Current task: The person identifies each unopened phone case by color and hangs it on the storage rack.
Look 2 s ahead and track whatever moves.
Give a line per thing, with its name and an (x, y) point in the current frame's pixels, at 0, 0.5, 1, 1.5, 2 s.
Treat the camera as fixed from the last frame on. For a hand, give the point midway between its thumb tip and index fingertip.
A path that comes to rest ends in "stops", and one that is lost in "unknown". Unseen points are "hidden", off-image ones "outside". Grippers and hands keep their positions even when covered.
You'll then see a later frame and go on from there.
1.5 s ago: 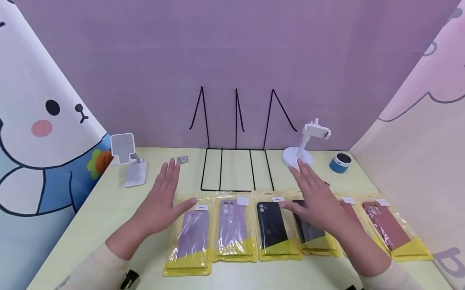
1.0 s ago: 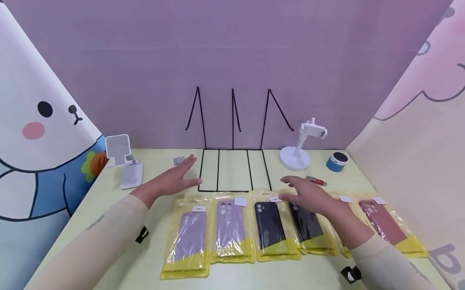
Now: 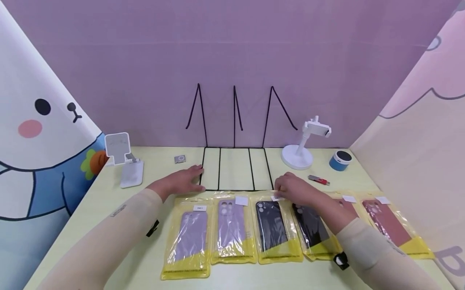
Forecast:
black phone case in yellow pouch: (274, 226) (272, 220) (277, 187) (291, 162) (290, 157)
right hand: (274, 195) (275, 182) (287, 163) (306, 132) (304, 128)

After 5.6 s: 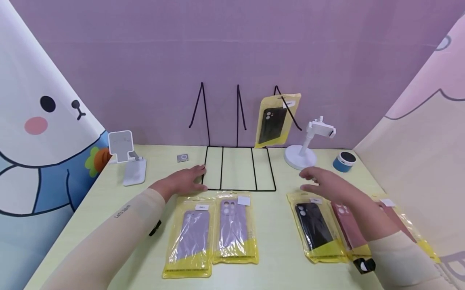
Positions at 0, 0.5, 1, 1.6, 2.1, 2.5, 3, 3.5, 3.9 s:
black phone case in yellow pouch: (315, 226) (315, 226) (315, 230) (311, 219) (302, 204) (296, 174) (297, 169) (294, 156) hidden
right hand: (299, 182) (304, 196) (309, 200) (308, 184) (308, 174) (310, 160) (309, 140) (303, 128) unknown

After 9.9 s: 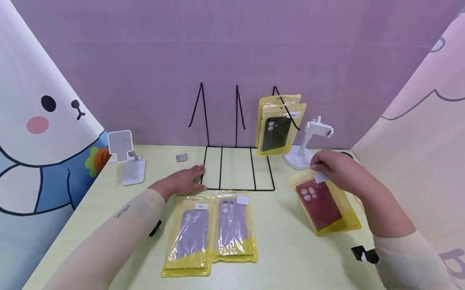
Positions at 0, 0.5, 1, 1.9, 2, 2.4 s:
red phone case in yellow pouch: (321, 204) (300, 191) (266, 174) (243, 155) (243, 153) (235, 142)
right hand: (312, 170) (295, 167) (279, 149) (250, 127) (249, 126) (247, 119)

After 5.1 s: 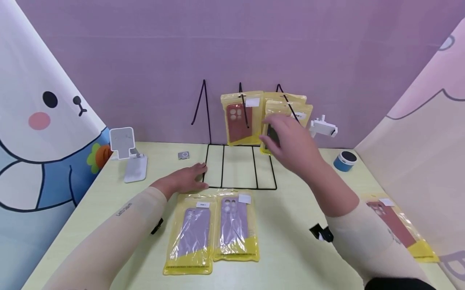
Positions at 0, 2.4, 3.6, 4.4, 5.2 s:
red phone case in yellow pouch: (393, 225) (377, 240) (329, 220) (271, 182) (246, 158)
right hand: (261, 130) (363, 209) (324, 182) (289, 159) (262, 130)

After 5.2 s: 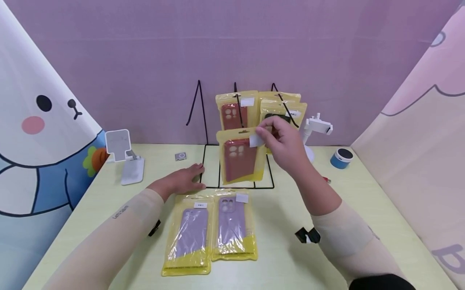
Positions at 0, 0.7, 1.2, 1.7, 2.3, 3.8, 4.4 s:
red phone case in yellow pouch: (241, 157) (237, 145) (234, 137) (233, 131) (235, 130) stops
right hand: (256, 129) (251, 120) (250, 112) (248, 105) (249, 100) (269, 180) (269, 178)

